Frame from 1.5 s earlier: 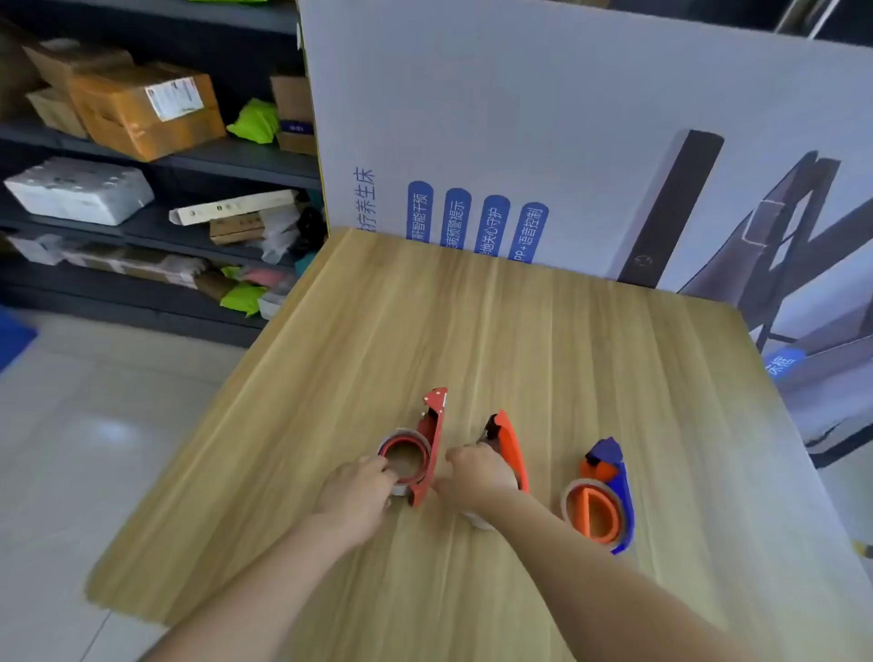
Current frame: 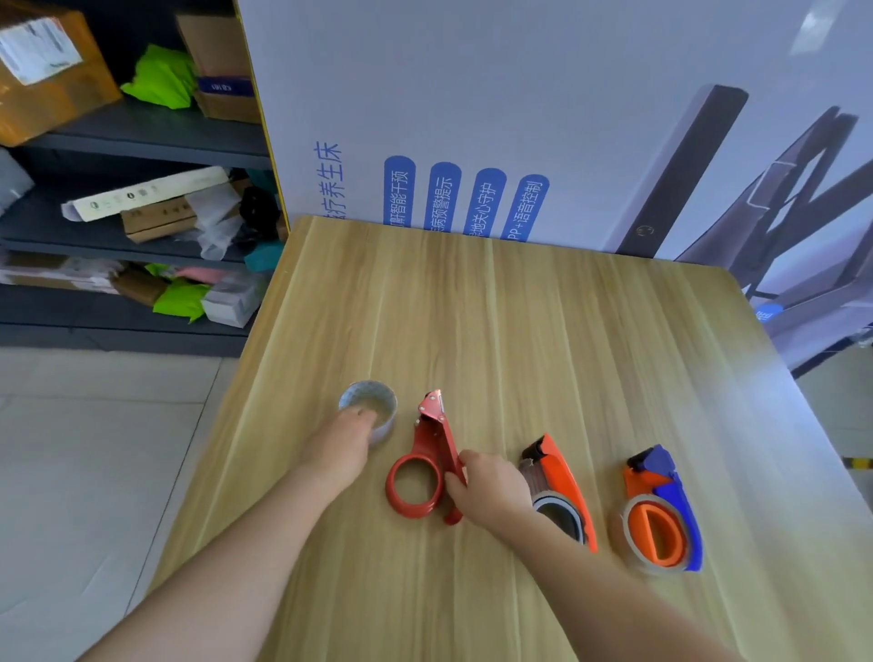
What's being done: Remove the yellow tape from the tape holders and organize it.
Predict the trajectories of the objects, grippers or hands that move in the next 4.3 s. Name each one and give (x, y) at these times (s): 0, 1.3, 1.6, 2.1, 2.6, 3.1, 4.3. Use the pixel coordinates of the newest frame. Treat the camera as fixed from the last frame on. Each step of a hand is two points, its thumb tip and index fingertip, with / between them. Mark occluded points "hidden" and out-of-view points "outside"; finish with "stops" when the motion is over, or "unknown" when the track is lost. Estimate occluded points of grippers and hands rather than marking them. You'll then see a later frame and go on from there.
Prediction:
red tape dispenser: (431, 457) (612, 554) stops
orange and grey tape dispenser: (558, 491) (571, 473) (563, 463) (557, 468) (586, 472) (576, 467) (589, 517)
thin tape roll with pale core: (557, 516) (570, 514) (570, 506) (545, 501) (557, 484) (554, 483) (500, 437)
left hand: (360, 431)/(367, 432) (569, 534)/(566, 525) (587, 500)/(580, 496) (558, 500)/(541, 451) (558, 479)/(530, 447) (590, 495)/(536, 436) (530, 461)/(479, 395)
right hand: (451, 470)/(462, 477) (583, 491)/(583, 517) (582, 477)/(575, 496) (580, 514)/(553, 490) (574, 461)/(555, 463) (576, 436)/(544, 457) (594, 489)/(578, 480)

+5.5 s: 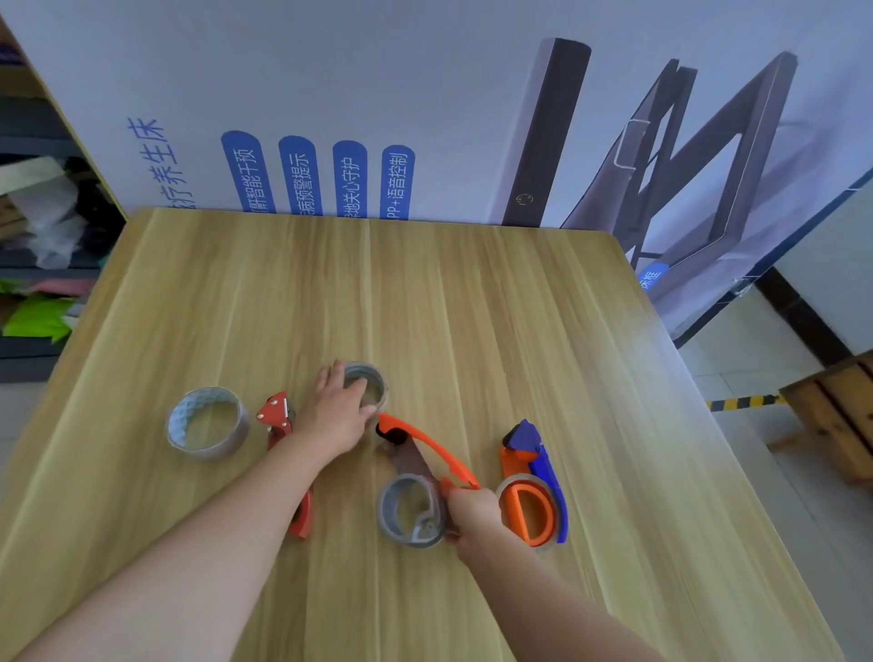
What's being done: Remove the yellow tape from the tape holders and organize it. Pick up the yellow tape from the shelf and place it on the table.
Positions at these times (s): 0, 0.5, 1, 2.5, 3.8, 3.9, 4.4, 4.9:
orange and grey tape dispenser: (419, 480) (406, 483) (411, 502) (411, 502) (411, 502) (411, 502) (411, 502) hidden
blue and orange tape dispenser: (532, 482) (532, 482) (526, 489) (517, 461) (507, 469) (502, 481) (502, 481) hidden
thin tape roll with red core: (527, 512) (527, 512) (527, 512) (506, 416) (494, 397) (494, 397) hidden hidden
left hand: (373, 400)/(362, 370) (340, 433)/(363, 390) (416, 432)/(439, 401) (511, 438)/(497, 432) (406, 452)/(406, 426) (376, 497)/(369, 471) outside unknown
right hand: (441, 486)/(441, 503) (437, 514)/(440, 521) (520, 475)/(514, 467) (555, 479)/(549, 463) (538, 459)/(530, 436) (511, 480)/(498, 424) outside/(183, 621) unknown

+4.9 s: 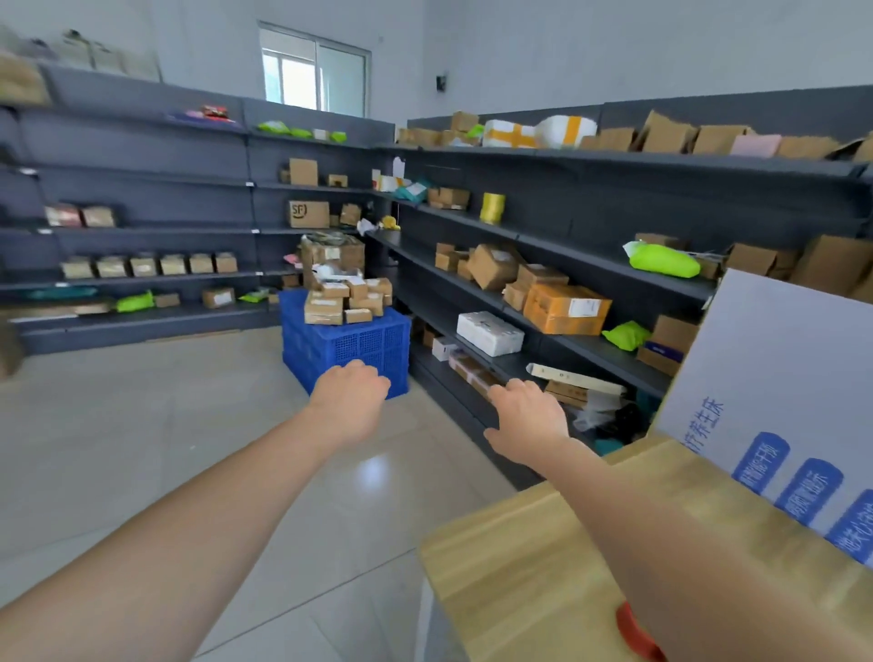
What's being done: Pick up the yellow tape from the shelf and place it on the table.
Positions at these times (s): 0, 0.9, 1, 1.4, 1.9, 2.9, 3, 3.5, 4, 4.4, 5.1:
yellow tape roll: (494, 199) (494, 199) (494, 199) (494, 199) (494, 199) (494, 199) (494, 199) (492, 199) (497, 203) (496, 202) (487, 217)
left hand: (370, 399)/(373, 395) (335, 268)/(336, 267) (341, 263)/(341, 262) (364, 244)/(365, 243) (394, 225)/(396, 221) (456, 202)/(458, 198) (460, 201)/(461, 197) (480, 190)/(481, 191) (487, 189)/(487, 205) (484, 199)/(488, 198) (482, 203)/(487, 197)
right hand: (490, 422)/(494, 399) (401, 281)/(408, 268) (404, 277)/(411, 266) (414, 259)/(420, 249) (429, 232)/(436, 225) (483, 208)/(488, 202) (486, 206)/(492, 200) (490, 190)/(502, 198) (495, 194)/(497, 206) (492, 202)/(495, 203) (481, 203)/(501, 201)

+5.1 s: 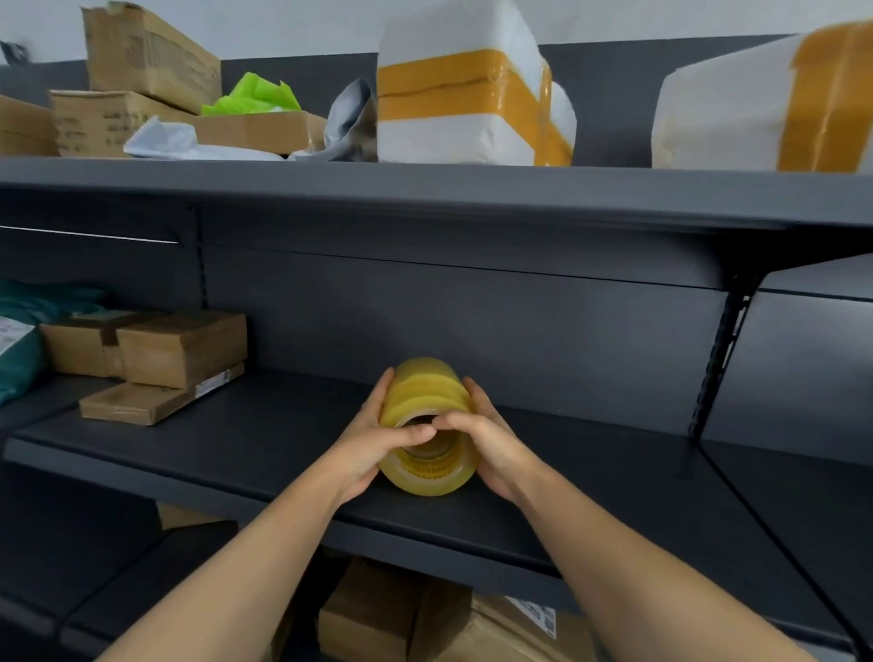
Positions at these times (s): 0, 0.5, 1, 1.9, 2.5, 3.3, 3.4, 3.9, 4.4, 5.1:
yellow tape roll: (428, 450) (463, 463) (684, 622) hidden hidden hidden hidden hidden hidden hidden
stack of two yellow tape rolls: (426, 388) (467, 391) (731, 522) hidden hidden hidden hidden hidden hidden hidden
left hand: (442, 433)/(399, 368) (427, 386)/(426, 364) (624, 502)/(610, 448) unknown
right hand: (423, 425)/(457, 374) (462, 427)/(491, 374) (751, 604)/(726, 472) unknown

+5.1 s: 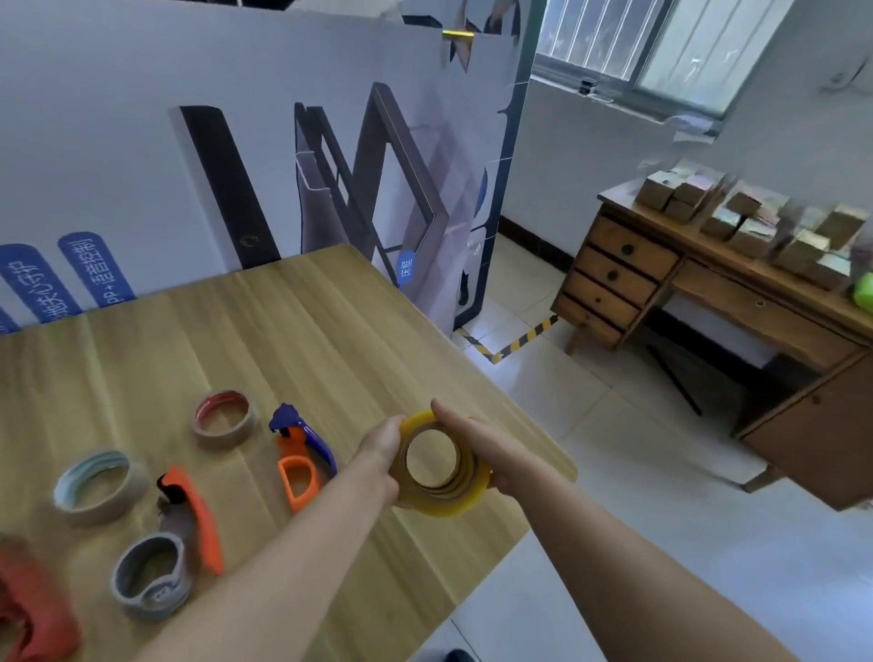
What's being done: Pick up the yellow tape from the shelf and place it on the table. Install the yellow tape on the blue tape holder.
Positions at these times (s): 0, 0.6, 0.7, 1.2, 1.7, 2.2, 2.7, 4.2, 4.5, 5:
yellow tape roll: (435, 457) (451, 407) (446, 400) (425, 377) (312, 366) (144, 410) (113, 394) (176, 391) (183, 397) (190, 404)
stack of two yellow tape rolls: (447, 489) (470, 398) (468, 394) (442, 380) stops
left hand: (419, 420)/(434, 440) (410, 359)/(413, 405) (411, 354)/(413, 401) (412, 381)/(391, 364) (282, 361)/(287, 348) (139, 429)/(156, 421) (77, 400)/(73, 379) (177, 369)/(146, 329) (159, 378)/(142, 341) (121, 364)/(142, 368)
right hand: (428, 396)/(441, 427) (441, 354)/(448, 393) (436, 356)/(448, 388) (428, 358)/(431, 361) (316, 331)/(307, 353) (143, 423)/(91, 407) (63, 346)/(50, 382) (143, 331)/(145, 365) (155, 344)/(143, 374) (158, 351)/(158, 383)

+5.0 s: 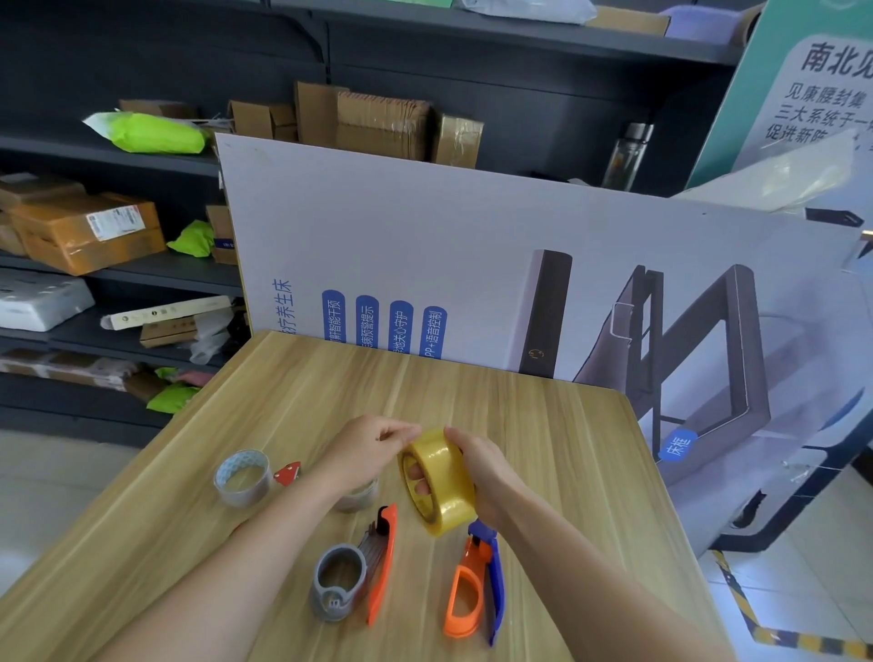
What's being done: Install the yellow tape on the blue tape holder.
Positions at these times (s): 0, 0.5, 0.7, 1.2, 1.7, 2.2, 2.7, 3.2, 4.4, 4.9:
blue and orange tape dispenser: (473, 583) (473, 583) (473, 583) (473, 583) (473, 583) (473, 583) (473, 583) (473, 583) (482, 571) (486, 564)
yellow tape roll: (438, 480) (419, 457) (412, 460) (427, 488) (428, 467) (434, 497) (446, 528) (448, 510) (457, 584) (468, 585)
left hand: (420, 426)/(427, 433) (401, 432)/(408, 417) (399, 432)/(400, 428) (411, 424)/(411, 436) (399, 438)/(399, 446) (411, 445)/(438, 448) (433, 466)/(435, 477) (414, 472)/(417, 488) (443, 568)/(443, 538) (456, 565)/(459, 539)
right hand: (443, 429)/(429, 449) (418, 463)/(403, 449) (411, 473)/(400, 452) (427, 488)/(413, 480) (431, 467)/(417, 452) (447, 449)/(444, 462) (452, 459)/(441, 470) (435, 548)/(467, 540) (501, 604)/(505, 600) (521, 590)/(511, 598)

